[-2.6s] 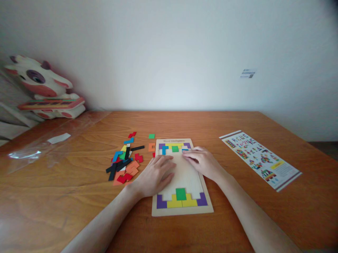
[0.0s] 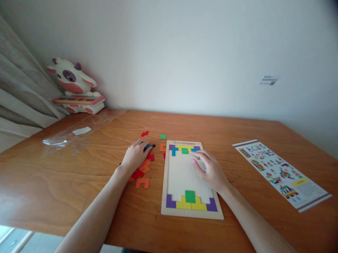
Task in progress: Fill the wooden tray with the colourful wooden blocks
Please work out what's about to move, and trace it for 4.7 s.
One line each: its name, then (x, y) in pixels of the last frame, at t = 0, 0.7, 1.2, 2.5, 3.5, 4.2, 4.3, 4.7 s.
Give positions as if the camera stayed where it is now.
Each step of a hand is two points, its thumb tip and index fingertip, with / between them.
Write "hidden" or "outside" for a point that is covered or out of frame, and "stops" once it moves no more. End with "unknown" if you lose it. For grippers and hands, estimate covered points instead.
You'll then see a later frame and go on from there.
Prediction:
blue L-shaped block: (147, 145) (146, 145) (150, 147) (178, 186) (176, 190) (176, 197) stops
blue L-shaped block: (134, 152) (134, 152) (134, 152) (134, 152) (134, 152) (134, 152) (134, 152) (141, 153)
left hand: (151, 147)/(151, 145) (149, 146)/(148, 142) (150, 145)/(151, 144) (177, 187)/(180, 187) (175, 193)/(183, 193) (178, 190)/(184, 192) (179, 188)/(184, 190) (144, 149)/(143, 145)
right hand: (194, 160)/(190, 156) (201, 155)/(199, 152) (200, 157)/(198, 153) (199, 157)/(197, 155) stops

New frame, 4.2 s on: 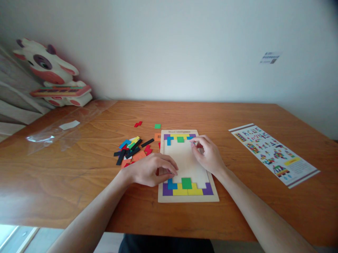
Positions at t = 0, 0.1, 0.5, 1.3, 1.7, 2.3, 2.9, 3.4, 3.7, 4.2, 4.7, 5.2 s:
blue L-shaped block: (125, 143) (125, 143) (132, 144) (148, 146) (171, 152) (179, 154) (202, 170) (202, 177) (201, 177) (203, 184) stops
left hand: (173, 177)/(179, 179) (173, 175)/(179, 177) (137, 140)/(136, 136) (157, 146)/(157, 141) (170, 150)/(168, 148) (175, 155)/(174, 151) (178, 210)/(187, 174) (179, 208)/(185, 179) (179, 209)/(185, 179) (178, 209)/(185, 181) (178, 209)/(186, 184) (180, 205)/(186, 176)
right hand: (193, 145)/(190, 143) (193, 145)/(190, 143) (193, 145)/(190, 143) (194, 145)/(191, 142) (186, 152)/(184, 149) (181, 158)/(181, 156) (200, 168)/(196, 163) (198, 175)/(199, 171) (197, 175)/(198, 171) (198, 179)/(199, 175) (194, 176)/(194, 172) (191, 160)/(192, 163)

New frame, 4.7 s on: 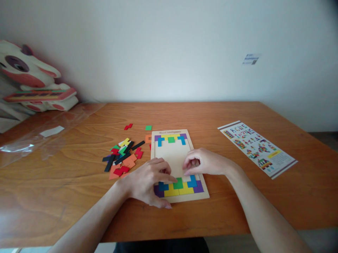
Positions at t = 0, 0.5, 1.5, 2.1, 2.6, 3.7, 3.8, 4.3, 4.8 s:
black bar block: (129, 147) (129, 147) hidden hidden (159, 153) (162, 156) (161, 156) (156, 154) (155, 149)
left hand: (170, 211)/(177, 185) (170, 207)/(177, 177) (134, 144)/(133, 141) (126, 146)/(130, 145) (155, 155)/(157, 157) (164, 170)/(169, 165) (162, 169)/(168, 164) (160, 165)/(160, 154) (159, 164)/(160, 161)
right hand: (184, 175)/(185, 171) (181, 160)/(183, 163) (188, 143)/(186, 139) (189, 142)/(187, 138) (189, 142)/(187, 137) (188, 143)/(186, 139) (188, 143)/(186, 140) (188, 145)/(185, 142) (187, 145)/(185, 143)

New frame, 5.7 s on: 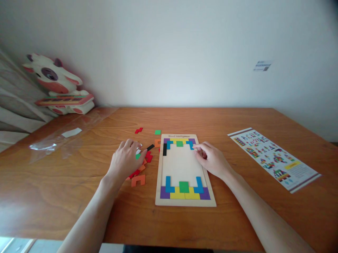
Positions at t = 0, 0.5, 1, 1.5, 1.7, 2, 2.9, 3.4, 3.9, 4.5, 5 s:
black bar block: (149, 148) (148, 149) (153, 148) (164, 165) (164, 166) (164, 168) (164, 177) stops
black bar block: hidden hidden hidden hidden hidden hidden hidden hidden (135, 162) (143, 161) (161, 162)
left hand: (143, 150)/(139, 149) (144, 151)/(147, 150) (149, 151)/(154, 147) (159, 162)/(166, 166) (161, 165)/(170, 165) (166, 167)/(169, 165) (174, 185)/(172, 183) (145, 152)/(145, 151) (136, 163)/(140, 159) (143, 163)/(149, 160) (156, 164)/(164, 164)

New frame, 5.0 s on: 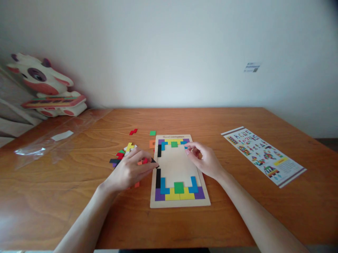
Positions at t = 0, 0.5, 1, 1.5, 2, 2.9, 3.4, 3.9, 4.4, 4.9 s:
black bar block: (154, 163) (178, 164) (191, 152) (192, 155) (190, 149) stops
black bar block: hidden (115, 169) (115, 169) (115, 169) (115, 169) (113, 171) (128, 155) (179, 162) (181, 165) (182, 164)
left hand: (150, 165)/(158, 165) (165, 175)/(175, 172) (165, 170)/(167, 170) (164, 170)/(167, 171) (164, 171)/(166, 172) (118, 170)/(114, 170) (132, 158)/(130, 162) (181, 166)/(178, 166) (179, 169)/(180, 169) (180, 170)/(184, 168)
right hand: (188, 151)/(185, 147) (178, 161)/(176, 161) (193, 150)/(187, 149) (189, 162)/(187, 157) (194, 155)/(190, 152) (192, 152)/(190, 150) (192, 149)/(190, 149) (182, 163)/(182, 162) (181, 165)/(178, 159) (184, 164)/(178, 153)

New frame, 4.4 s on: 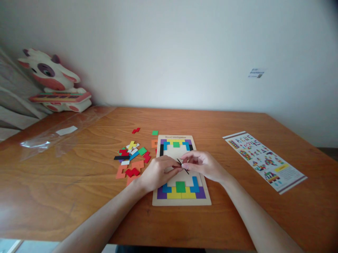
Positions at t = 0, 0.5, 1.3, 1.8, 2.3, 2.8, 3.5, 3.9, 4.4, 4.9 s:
black bar block: (183, 166) (185, 164) (198, 165) (201, 173) (204, 176) (200, 176) stops
red Z-shaped block: (147, 157) (147, 157) (147, 157) (147, 157) (147, 157) (147, 157) (147, 157) (148, 155) (164, 151) (177, 155)
left hand: (181, 169)/(181, 169) (182, 170)/(185, 168) (184, 214)/(187, 184) (182, 213)/(187, 186) (182, 211)/(186, 184) (184, 197)/(185, 176) (155, 157)/(142, 157) (151, 152)/(144, 156) (160, 154)/(161, 153) (170, 160)/(179, 153)
right hand: (183, 166)/(180, 160) (185, 165)/(180, 154) (196, 158)/(192, 155) (194, 169)/(192, 164) (195, 174)/(196, 168) (191, 159)/(195, 163) (198, 157)/(197, 155) (197, 156)/(196, 154) (196, 156)/(197, 156) (179, 160)/(174, 154)

